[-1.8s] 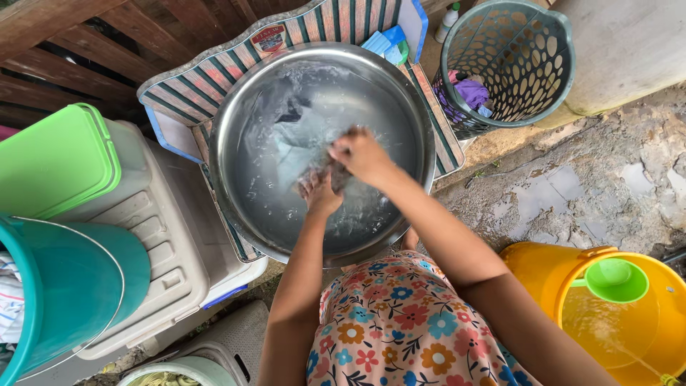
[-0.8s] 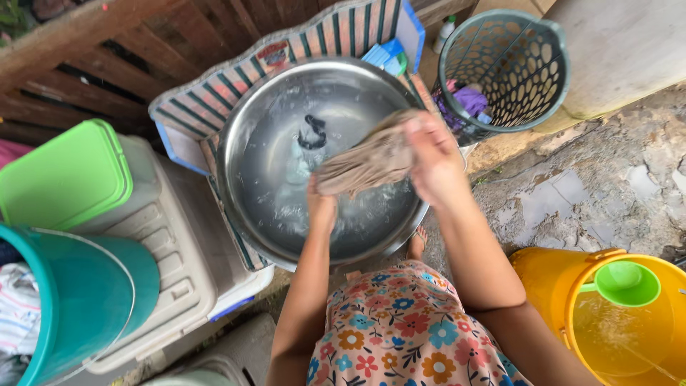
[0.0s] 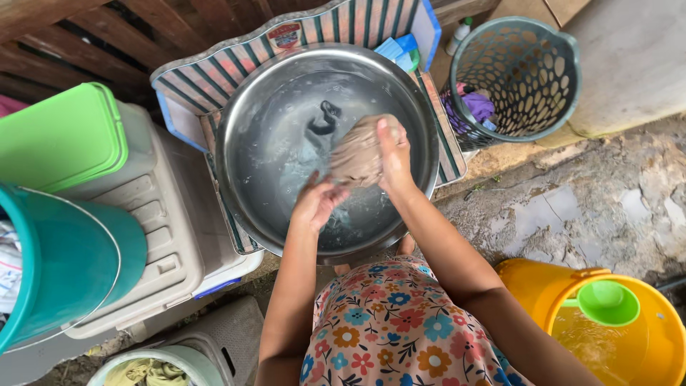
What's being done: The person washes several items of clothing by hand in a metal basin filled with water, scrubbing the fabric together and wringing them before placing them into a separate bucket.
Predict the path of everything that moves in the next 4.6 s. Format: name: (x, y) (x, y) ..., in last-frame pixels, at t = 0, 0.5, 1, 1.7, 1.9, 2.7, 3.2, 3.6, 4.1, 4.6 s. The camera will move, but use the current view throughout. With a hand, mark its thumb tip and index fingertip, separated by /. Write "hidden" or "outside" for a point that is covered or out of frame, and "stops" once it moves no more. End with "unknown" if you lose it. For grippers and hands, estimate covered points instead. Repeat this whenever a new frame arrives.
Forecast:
beige garment: (362, 150) (337, 172) (345, 176) (436, 129) (518, 90) (500, 123) stops
pale blue underwear with dark waistband: (311, 150) (311, 150) (311, 150) (311, 150) (311, 150) (310, 190) (340, 187) (324, 176) (349, 177) (367, 175)
left hand: (326, 180)/(325, 164) (309, 162)/(316, 157) (349, 171)/(341, 170) (405, 152)/(393, 128) (410, 152)/(410, 138) (342, 195)/(342, 186) (306, 194)/(317, 177) (283, 170)/(270, 156) (334, 210)/(327, 192) (318, 177)/(319, 156)
right hand: (389, 124)/(381, 121) (345, 148)/(338, 147) (343, 153)/(338, 164) (475, 107)/(459, 107) (565, 75)/(555, 70) (385, 164)/(379, 155) (362, 159)/(362, 151) (357, 144)/(371, 132) (369, 194)/(365, 190) (383, 146)/(390, 115)

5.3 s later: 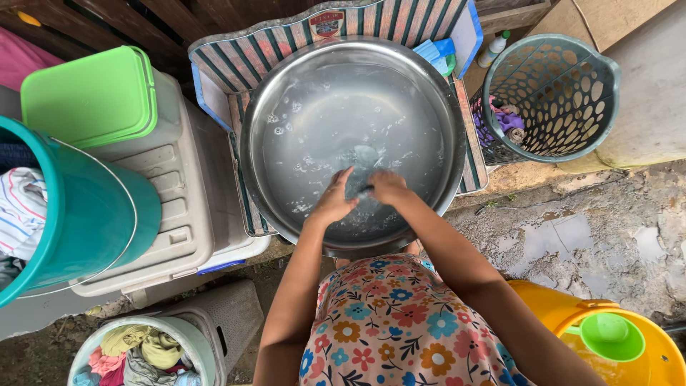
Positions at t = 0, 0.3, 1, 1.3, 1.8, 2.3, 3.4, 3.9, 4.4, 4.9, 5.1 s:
pale blue underwear with dark waistband: (362, 172) (371, 155) (366, 161) (384, 175) (392, 146) (356, 178) (368, 151) (361, 164) (362, 172) (390, 161) (388, 170)
left hand: (357, 201)/(351, 165) (378, 187)/(355, 158) (353, 187)/(342, 164) (369, 204)/(349, 166) (361, 173)/(356, 157) (347, 195)/(329, 180) (344, 143)/(352, 131) (331, 168)/(353, 169) (346, 155)/(358, 148) (383, 144)/(377, 150) (400, 162)/(393, 163)
right hand: (370, 193)/(371, 185) (375, 138)/(384, 136) (381, 192)/(377, 185) (360, 168)/(369, 166) (401, 114)/(406, 103) (376, 192)/(371, 186) (378, 177)/(400, 143) (373, 174)/(367, 145) (377, 196)/(373, 147) (395, 142)/(386, 143) (384, 157)/(375, 157)

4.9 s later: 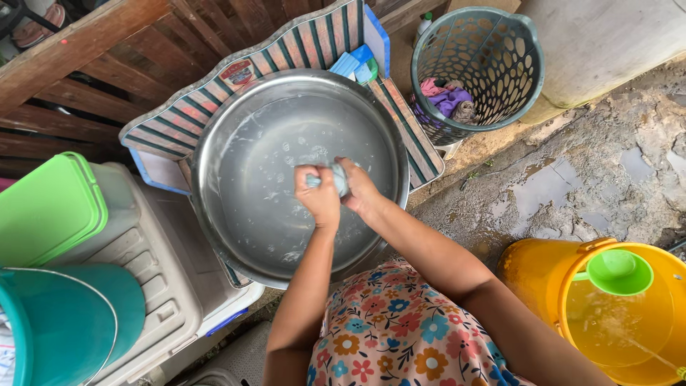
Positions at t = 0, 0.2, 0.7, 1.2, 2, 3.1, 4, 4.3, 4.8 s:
pale blue underwear with dark waistband: (334, 179) (338, 187) (410, 159) (509, 93) hidden hidden hidden hidden hidden
left hand: (322, 165)/(318, 173) (344, 176)/(336, 180) (409, 157)/(401, 137) (431, 159)/(433, 148) (344, 270)/(337, 259) outside outside outside outside
right hand: (338, 156)/(331, 160) (337, 173)/(329, 176) (424, 141)/(411, 148) (532, 82)/(529, 81) (376, 202)/(367, 200) outside outside outside outside

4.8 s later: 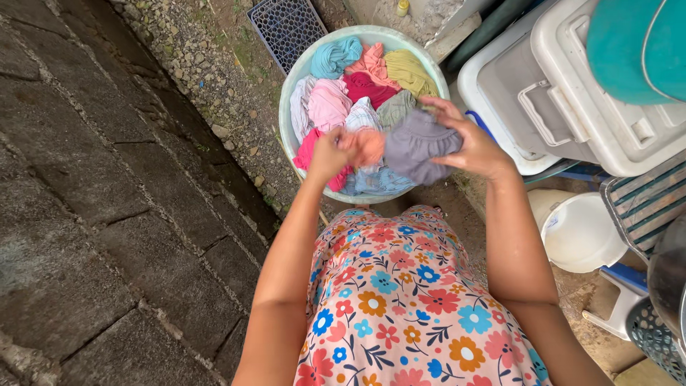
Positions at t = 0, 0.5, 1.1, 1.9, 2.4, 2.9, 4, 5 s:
gray-purple garment: (420, 147) (476, 123) (455, 178) (442, 193) (460, 235) outside outside outside
small orange garment: (364, 147) hidden hidden hidden (432, 212) hidden outside outside
sage green printed garment: (394, 108) (394, 108) (394, 108) (391, 135) (492, 209) outside outside outside
white garment with pink stripes: (362, 116) (364, 138) (343, 170) (343, 170) (343, 170) (343, 170) (343, 170) (395, 136)
left hand: (357, 147)/(350, 144) (356, 130)/(349, 115) (334, 117)/(328, 86) (373, 148)/(363, 130) (424, 220)/(459, 194) (602, 285)/(652, 270) (524, 223)/(535, 205) (359, 177)/(351, 155)
right hand: (428, 162)/(427, 124) (478, 129)/(482, 88) (450, 192)/(465, 172) (459, 191)/(455, 170) (481, 229)/(444, 196) outside (592, 210)/(603, 192) (409, 139)/(407, 129)

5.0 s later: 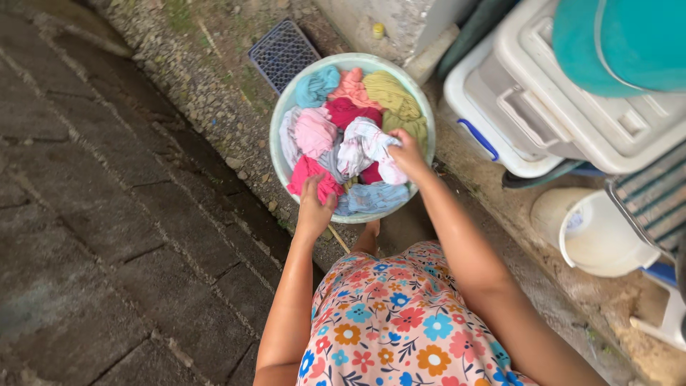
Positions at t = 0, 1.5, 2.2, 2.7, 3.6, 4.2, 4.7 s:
white garment with pink stripes: (370, 148) (684, 267) stops
light blue garment: (373, 198) (373, 198) (345, 200) (350, 198) outside outside outside
left hand: (333, 194)/(323, 172) (469, 214)/(472, 203) (309, 190)/(305, 181) (307, 189)/(303, 182) (592, 257)/(600, 241) (610, 317)/(636, 301) (659, 292)/(679, 297)
right hand: (389, 150)/(387, 139) (601, 230)/(628, 210) (348, 192)/(340, 179) (362, 206)/(358, 188) outside outside (613, 309)/(634, 305)

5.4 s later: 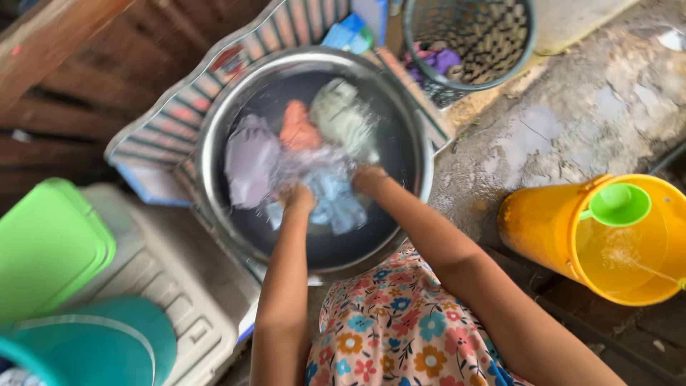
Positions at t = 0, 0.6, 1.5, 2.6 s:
sage green printed garment: (344, 116) (344, 116) (344, 116) (332, 171)
light blue garment: (327, 198) (319, 214) stops
left hand: (308, 195)/(304, 192) (421, 183)/(424, 164) (370, 180)/(364, 157) (261, 205)/(278, 190)
right hand: (355, 184)/(357, 179) (432, 187)/(432, 173) (386, 171)/(376, 156) (385, 132)/(372, 136)

